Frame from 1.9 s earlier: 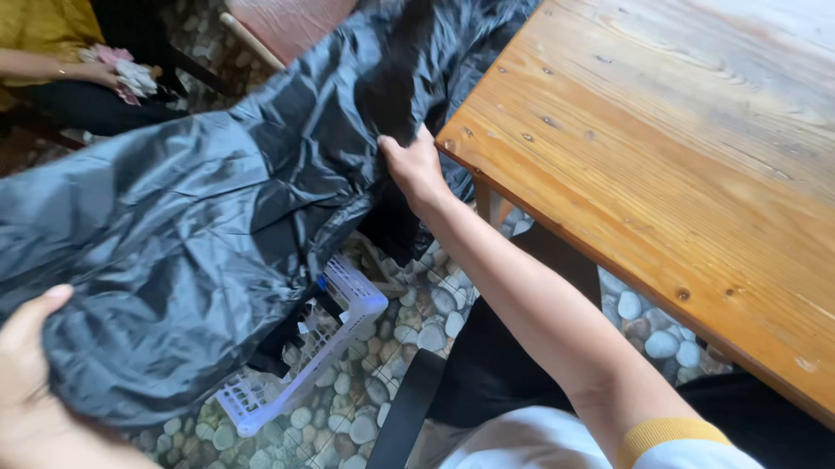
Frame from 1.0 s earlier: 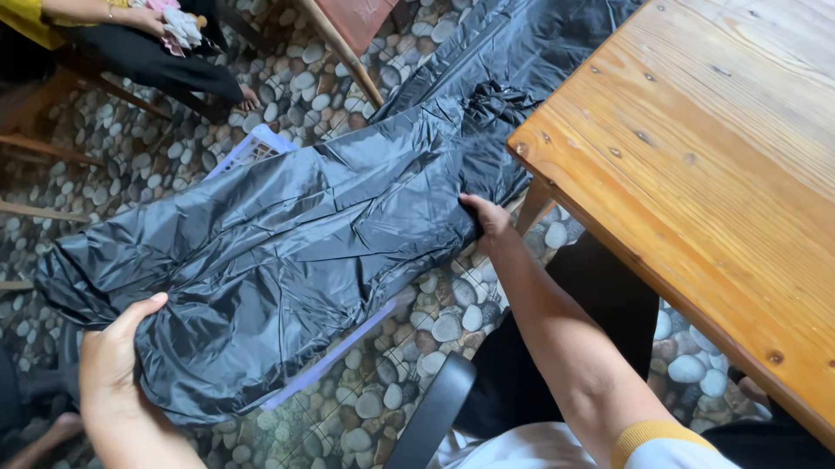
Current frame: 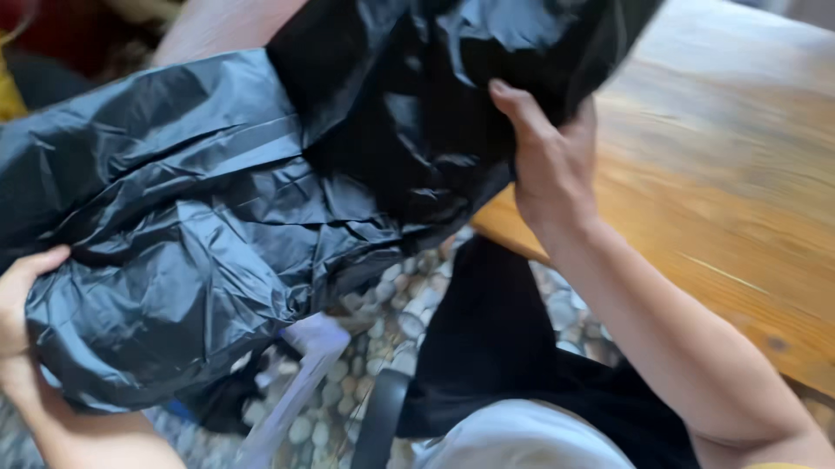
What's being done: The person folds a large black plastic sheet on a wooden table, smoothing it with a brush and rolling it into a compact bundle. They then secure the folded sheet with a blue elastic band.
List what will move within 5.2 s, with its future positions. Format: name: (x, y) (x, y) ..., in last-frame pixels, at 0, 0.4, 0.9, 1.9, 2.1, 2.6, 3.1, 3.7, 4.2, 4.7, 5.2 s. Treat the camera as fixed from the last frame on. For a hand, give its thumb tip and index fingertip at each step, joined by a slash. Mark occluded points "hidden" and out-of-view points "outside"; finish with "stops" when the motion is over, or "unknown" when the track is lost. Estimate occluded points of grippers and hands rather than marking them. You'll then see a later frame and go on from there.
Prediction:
large black plastic sheet: (300, 189) (696, 172) outside outside outside outside outside outside outside outside outside
left hand: (24, 267)/(38, 260) (438, 84)/(434, 47) (648, 19)/outside outside outside outside outside outside outside (778, 86)/(766, 8) (673, 4)/outside
right hand: (495, 83)/(512, 61) outside outside outside outside outside outside outside outside outside outside

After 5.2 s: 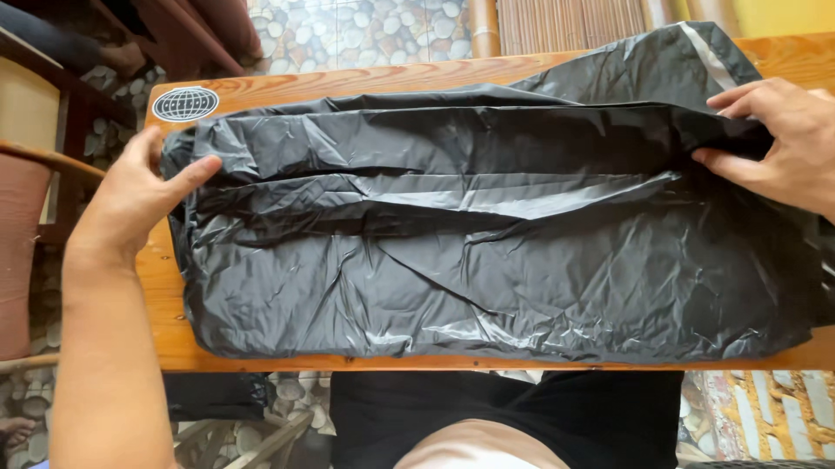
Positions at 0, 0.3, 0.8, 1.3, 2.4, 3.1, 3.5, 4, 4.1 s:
large black plastic sheet: (489, 221) (482, 220) (474, 221) (465, 217) (481, 219) (434, 199) (460, 208) (475, 226) (477, 220)
left hand: (212, 157)/(168, 136) (218, 166)/(208, 133) (153, 250)/(83, 240) (135, 232)/(64, 228) (304, 197)/(251, 154) (328, 312)/(290, 211) (440, 247)/(446, 235) (395, 146)/(376, 81) (406, 148)/(388, 94)
right hand: (695, 155)/(726, 117) (686, 165)/(707, 105) (638, 191)/(645, 29) (624, 202)/(630, 135) (501, 181)/(481, 103) (540, 210)/(554, 235) (566, 257)/(575, 272) (634, 166)/(661, 96) (643, 156)/(687, 75)

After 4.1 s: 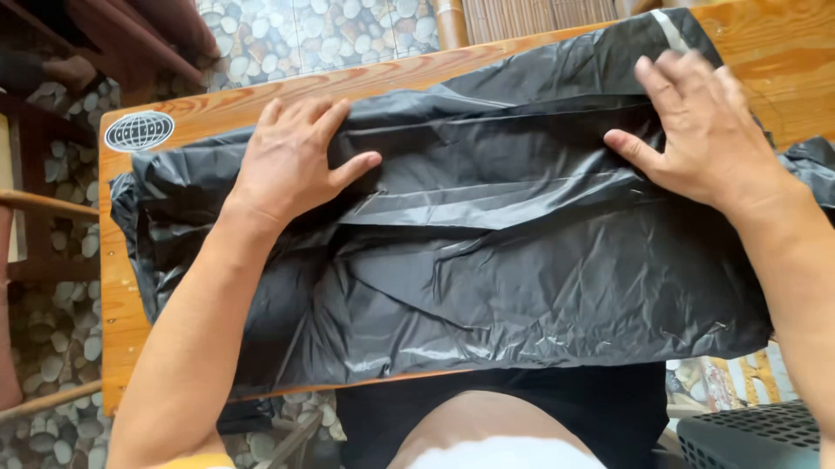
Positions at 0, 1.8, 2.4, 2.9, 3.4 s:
large black plastic sheet: (457, 221) (478, 206) (484, 210) (492, 194) (479, 202)
feather duster with orange handle: hidden hidden (584, 191) (483, 226) hidden
left hand: (375, 156)/(350, 102) (186, 188)/(152, 176) (207, 176)/(163, 182) (203, 174)/(163, 180) (197, 166)/(160, 170)
right hand: (616, 141)/(654, 53) outside/(820, 263) (644, 355)/(634, 301) (598, 368)/(584, 323) unknown

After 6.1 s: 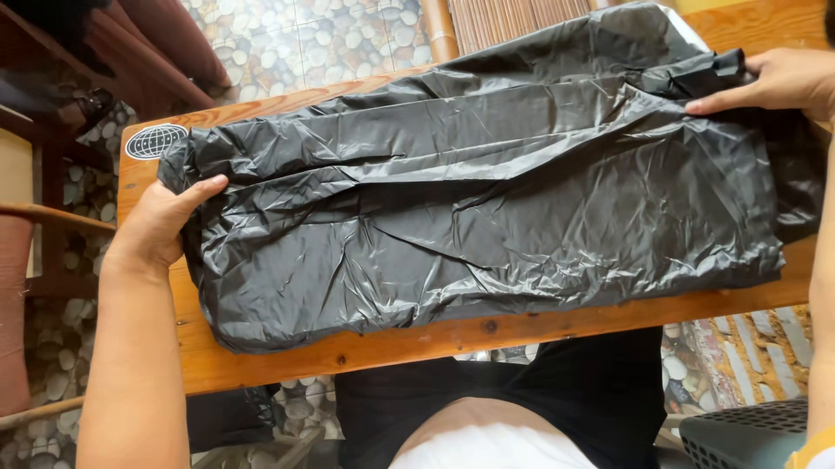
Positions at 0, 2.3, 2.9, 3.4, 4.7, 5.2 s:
large black plastic sheet: (483, 195) (505, 190) (493, 181) (495, 190) (488, 185) (505, 184)
feather duster with orange handle: hidden outside (819, 147) (698, 160) (575, 166) (753, 130)
left hand: (222, 177)/(216, 162) (259, 235)/(227, 187) (292, 233)/(256, 187) (220, 207)/(190, 189) (232, 209)/(218, 194) (211, 186)/(204, 182)
right hand: (686, 107)/(702, 96) outside (794, 309)/(812, 259) (642, 322)/(673, 273) (641, 326)/(640, 274) unknown

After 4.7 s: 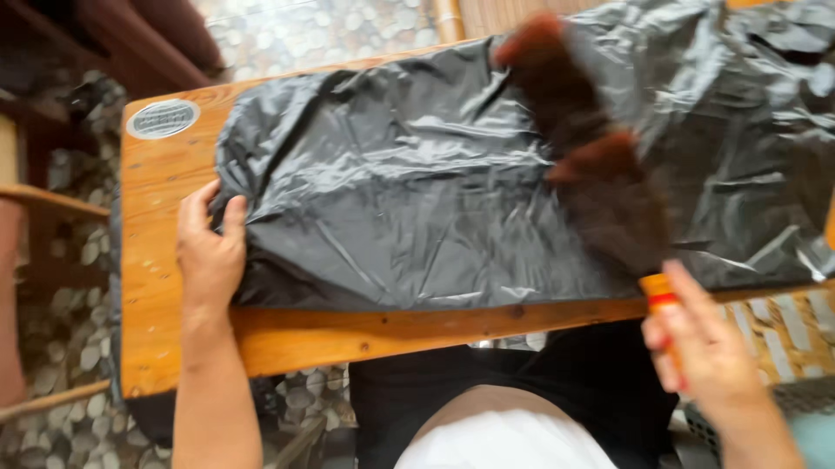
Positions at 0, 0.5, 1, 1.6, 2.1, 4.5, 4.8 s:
large black plastic sheet: (502, 176) (517, 174) (507, 185) (519, 175) (530, 172) (516, 197) (515, 198)
feather duster with orange handle: (594, 156) (814, 114) outside outside stops
left hand: (238, 201)/(222, 186) (216, 177)/(207, 172) (242, 152)/(228, 196) (246, 153)/(250, 165) (246, 162)/(255, 165) (273, 272)/(287, 255) (264, 270)/(277, 247)

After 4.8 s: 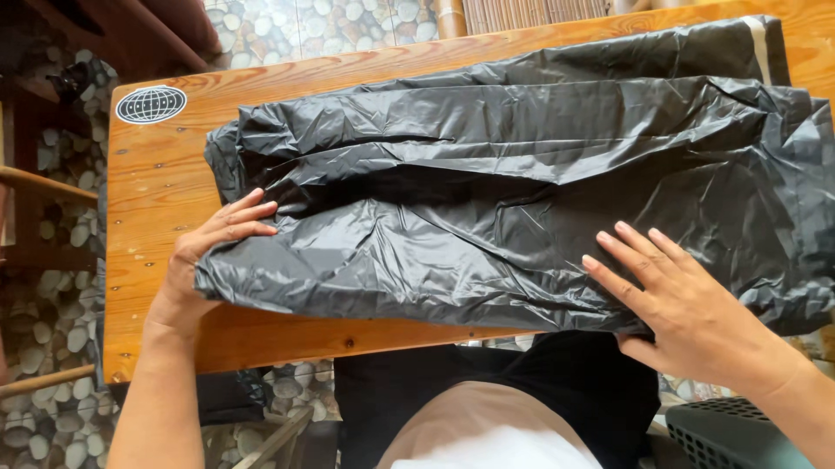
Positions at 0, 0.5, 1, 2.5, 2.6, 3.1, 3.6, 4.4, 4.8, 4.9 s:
large black plastic sheet: (515, 195) (507, 167) (519, 115) (533, 150) (543, 147) (549, 143) (534, 144) (559, 138) (532, 145) (527, 145)
left hand: (259, 256)/(273, 233) (245, 241)/(262, 220) (252, 174)/(252, 166) (324, 107)/(327, 89) (339, 115)/(321, 104) (346, 124)/(313, 115) (342, 120)/(307, 119) (292, 125)/(279, 132) (281, 126)/(277, 130) (283, 125)/(279, 129)
right hand: (622, 337)/(587, 261) (743, 260)/(681, 219) (719, 48)/outside (623, 73)/(659, 69) (629, 69)/(664, 67) (491, 129)/(505, 68) (628, 113)/(649, 69) unknown

